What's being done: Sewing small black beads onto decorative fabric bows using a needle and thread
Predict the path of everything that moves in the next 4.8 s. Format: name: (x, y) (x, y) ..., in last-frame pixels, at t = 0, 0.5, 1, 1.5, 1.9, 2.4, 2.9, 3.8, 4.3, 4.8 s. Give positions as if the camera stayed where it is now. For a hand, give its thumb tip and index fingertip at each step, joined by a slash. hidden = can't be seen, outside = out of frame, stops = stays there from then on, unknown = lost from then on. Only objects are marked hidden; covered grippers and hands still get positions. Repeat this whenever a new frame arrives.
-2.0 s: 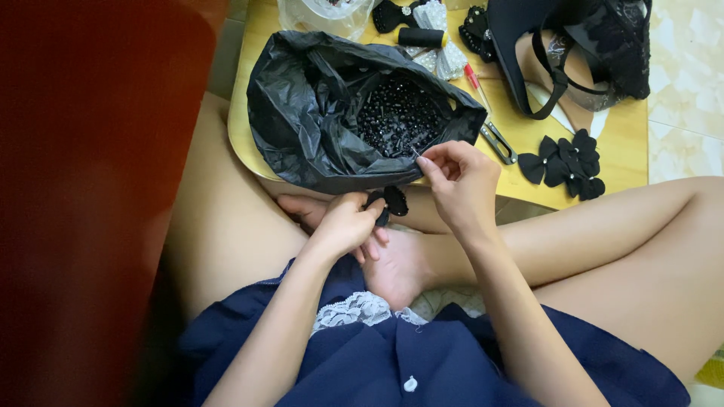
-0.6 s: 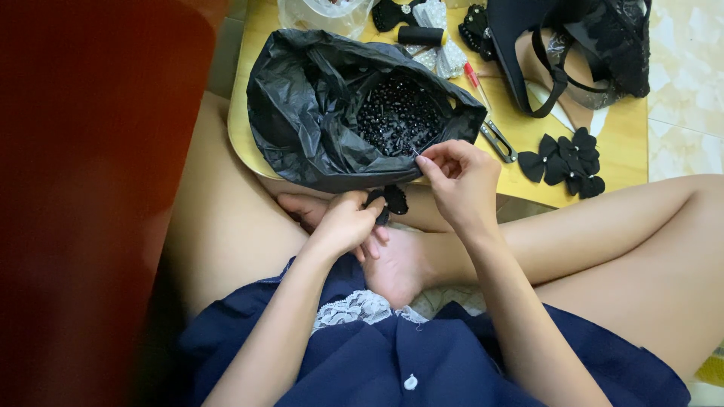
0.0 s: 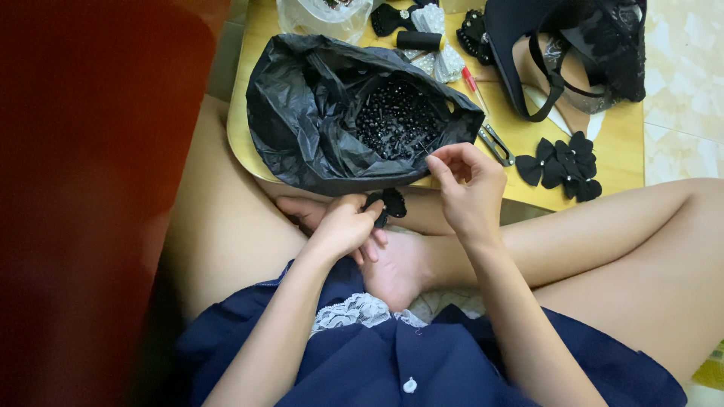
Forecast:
black fabric bow with beaded edge: (384, 205) (384, 205) (384, 204) (384, 205) (384, 205) (389, 211) (408, 219) (443, 253) (412, 236) (398, 231)
sewing needle with thread: (427, 151) (429, 151) (428, 155) (427, 154) (428, 150) (461, 144) (428, 155) hidden hidden hidden
left hand: (382, 204)/(382, 221) (383, 206)/(383, 220) (384, 206)/(383, 222) (386, 207)/(383, 223) (389, 209)/(385, 226) (386, 216)/(361, 221) (429, 162)/(440, 165) (464, 218)/(466, 230) (423, 207)/(425, 219) (406, 201)/(409, 211)
right hand: (428, 160)/(429, 156) (435, 165)/(433, 154) (434, 167)/(429, 157) (432, 167)/(429, 147) (434, 162)/(431, 148) (459, 154)/(463, 133) (430, 170)/(432, 160) (585, 130)/(564, 139) (475, 153)/(462, 147) (413, 201)/(404, 211)

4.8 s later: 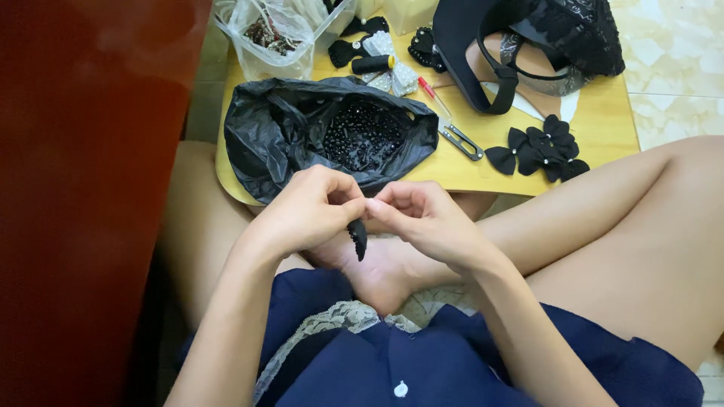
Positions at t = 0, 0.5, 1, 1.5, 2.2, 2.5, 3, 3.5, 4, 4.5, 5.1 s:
black fabric bow with beaded edge: (358, 234) (383, 212) (389, 198) (374, 177) (389, 189) (385, 184) (395, 187) (398, 186) (400, 187) (401, 187) (401, 180)
sewing needle with thread: hidden hidden hidden (392, 182) (409, 188) (414, 186) hidden hidden hidden hidden hidden
left hand: (359, 205)/(366, 215) (386, 175)/(360, 167) (386, 171)/(387, 176) (375, 183)/(355, 171) (383, 195)/(381, 171) (373, 188)/(380, 165) (388, 194)/(381, 175) (389, 192)/(384, 169) (401, 199)/(388, 174) (402, 195)/(399, 180) (391, 181)/(387, 169)
right hand: (361, 204)/(356, 214) (386, 193)/(384, 197) (403, 180)/(397, 180) (398, 189)/(396, 184) (399, 191)/(402, 181) (406, 193)/(406, 185) (409, 194)/(410, 185) (408, 193)/(412, 183) (408, 188)/(410, 180) (407, 188)/(412, 175) (406, 186)/(412, 174)

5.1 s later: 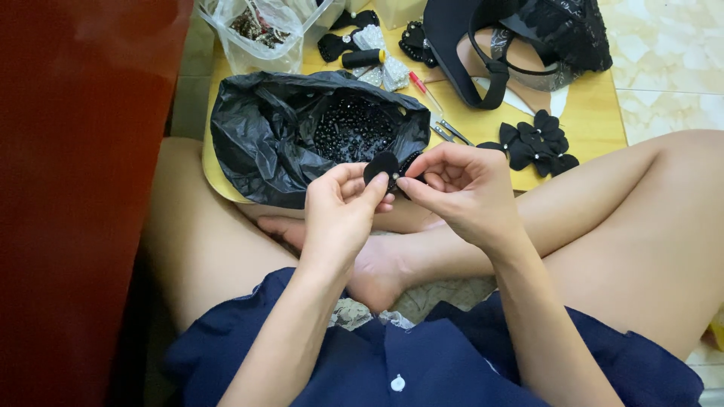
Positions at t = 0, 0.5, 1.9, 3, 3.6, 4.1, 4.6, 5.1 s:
black fabric bow with beaded edge: (394, 176) (395, 173) (393, 177) (396, 176) (398, 174) (398, 177) (373, 165) (371, 174)
left hand: (383, 177)/(379, 165) (396, 184)/(385, 163) (382, 185)/(373, 168) (393, 187)/(387, 163) (396, 186)/(387, 162) (397, 185)/(386, 166) (368, 173)/(359, 156) (367, 182)/(357, 163)
right hand: (399, 182)/(404, 169) (401, 177)/(406, 168) (402, 176)/(407, 167) (404, 182)/(415, 173) (405, 181)/(418, 173) (415, 163)/(417, 156) (417, 163)/(419, 157) (395, 195)/(400, 168)

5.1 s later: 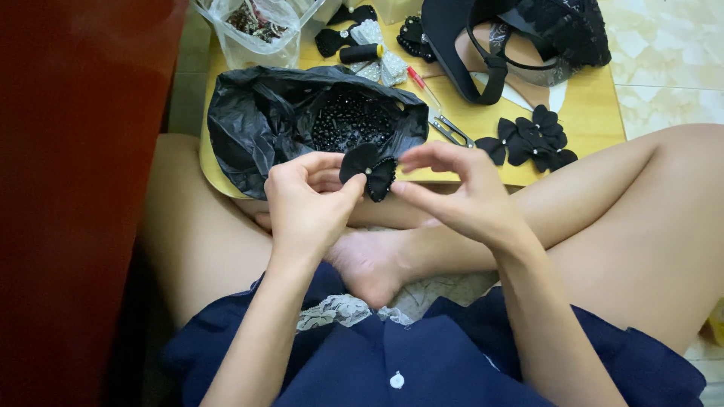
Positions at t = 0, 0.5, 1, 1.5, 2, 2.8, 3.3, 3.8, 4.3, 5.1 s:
black fabric bow with beaded edge: (369, 171) (364, 166) (370, 170) (380, 169) (386, 168) (387, 169) (385, 168) (381, 168) (351, 161) (302, 157)
left hand: (365, 179)/(354, 160) (355, 175)/(357, 160) (364, 179)/(360, 160) (375, 178)/(370, 161) (382, 182)/(376, 159) (377, 177)/(378, 162) (376, 178)/(376, 161) (379, 180)/(373, 161) (347, 170)/(341, 152) (299, 170)/(292, 152)
right hand: (393, 192)/(398, 164) (373, 193)/(383, 154) (381, 184)/(385, 181) (388, 180)/(394, 178) (388, 177)/(399, 176) (389, 180)/(402, 181) (391, 182)/(399, 179) (394, 174)/(403, 170) (423, 158)/(421, 164) (468, 143)/(473, 147)

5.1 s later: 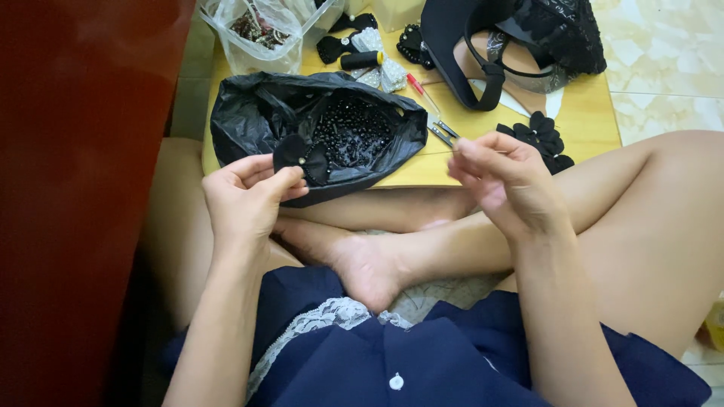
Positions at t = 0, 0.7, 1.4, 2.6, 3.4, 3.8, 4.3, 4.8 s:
black fabric bow with beaded edge: (302, 161) (354, 163) (366, 164) (378, 167) (380, 167) (383, 164) (403, 149) (384, 143)
sewing needle with thread: hidden (404, 175) (375, 180) (382, 181) (379, 179) hidden hidden hidden
left hand: (300, 172)/(293, 156) (355, 173)/(346, 157) (365, 179)/(352, 157) (368, 178)/(360, 158) (370, 178)/(363, 158) (381, 176)/(374, 157) (396, 166)/(392, 157) (375, 162)/(374, 154)
right hand: (466, 147)/(471, 151) (388, 182)/(393, 184) (379, 198)/(365, 207) (387, 199)/(373, 206) (381, 186)/(369, 203) (396, 157)/(406, 154) (409, 157)/(407, 159) (488, 131)/(481, 142)

